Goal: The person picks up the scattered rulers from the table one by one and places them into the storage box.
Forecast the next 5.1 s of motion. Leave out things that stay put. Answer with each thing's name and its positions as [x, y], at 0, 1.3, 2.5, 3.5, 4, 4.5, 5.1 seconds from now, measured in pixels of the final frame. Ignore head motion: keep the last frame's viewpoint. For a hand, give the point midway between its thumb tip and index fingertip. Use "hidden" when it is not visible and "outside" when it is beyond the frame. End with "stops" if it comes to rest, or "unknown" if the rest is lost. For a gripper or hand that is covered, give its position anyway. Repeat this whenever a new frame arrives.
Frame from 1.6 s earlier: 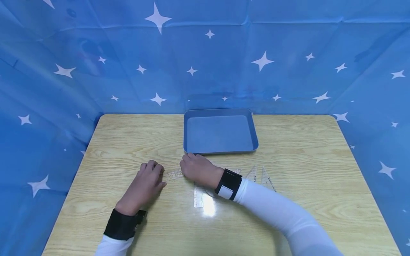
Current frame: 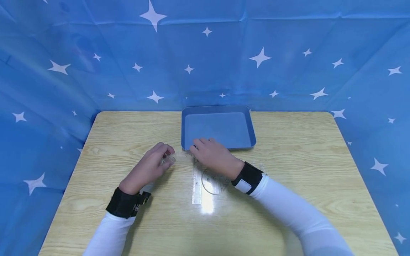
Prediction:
long clear stencil ruler: [182, 156] [216, 140] stops
short clear straight ruler: [197, 181] [197, 181] [197, 181] [197, 181] [198, 180] [196, 176] [195, 169]
left hand: [173, 157] [203, 140] [203, 140] [195, 167] [200, 178] [195, 177] [184, 173]
right hand: [196, 150] [229, 139] [227, 139] [201, 163] [201, 165] [207, 163] [211, 159]

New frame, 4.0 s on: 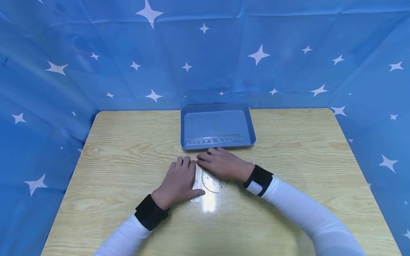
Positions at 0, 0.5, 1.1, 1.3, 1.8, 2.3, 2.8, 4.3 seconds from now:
short clear straight ruler: [197, 178] [195, 175] [194, 168] stops
left hand: [199, 177] [195, 176] [184, 172] [179, 173] [178, 172] stops
right hand: [201, 163] [206, 162] [210, 158] stops

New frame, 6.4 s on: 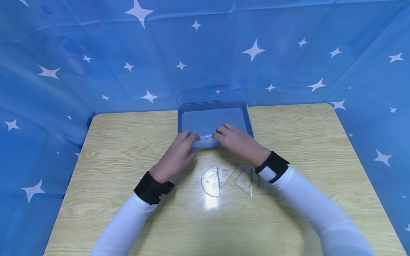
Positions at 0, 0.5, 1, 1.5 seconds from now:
short clear straight ruler: [206, 140] [217, 131] [221, 124] [223, 122]
left hand: [197, 146] [209, 135] [213, 127] [217, 125]
right hand: [216, 139] [227, 128] [228, 120] [231, 118]

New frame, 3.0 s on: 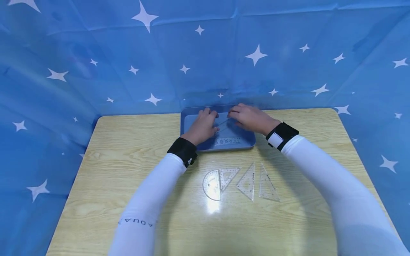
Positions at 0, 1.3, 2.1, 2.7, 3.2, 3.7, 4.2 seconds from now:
clear semicircular protractor: [212, 185] [212, 185] [208, 180] [202, 171] stops
left hand: [218, 123] [202, 169] [200, 172] stops
right hand: [231, 122] [216, 173] [211, 176] [207, 172] [207, 166] stops

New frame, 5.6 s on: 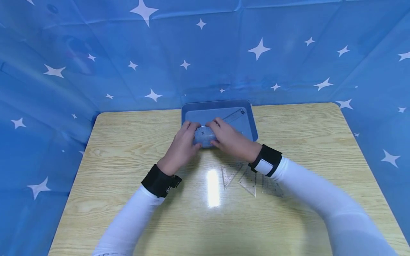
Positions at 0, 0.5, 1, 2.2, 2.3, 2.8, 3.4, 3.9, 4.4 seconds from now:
clear semicircular protractor: [204, 133] [203, 123] [203, 117] stops
left hand: [200, 135] [199, 123] [197, 117] [199, 118] [199, 119] [198, 118] [205, 121] [216, 156] [222, 169]
right hand: [207, 133] [204, 123] [214, 123] [227, 172] [226, 172] [226, 171] [225, 169] stops

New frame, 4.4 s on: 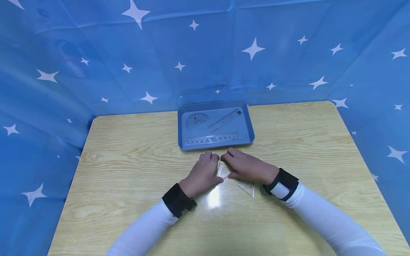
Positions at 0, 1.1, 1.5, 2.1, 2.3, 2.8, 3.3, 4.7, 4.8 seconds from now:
small clear set square: [224, 170] [224, 169] [224, 169] [224, 168] [222, 165] [218, 157] [214, 141] [201, 121] [201, 121]
left hand: [219, 170] [219, 169] [219, 169] [218, 165] [216, 165] [211, 155] [211, 144] [196, 120] [195, 120]
right hand: [224, 167] [226, 167] [226, 167] [225, 165] [225, 163] [224, 155] [217, 143] [241, 135] [243, 138]

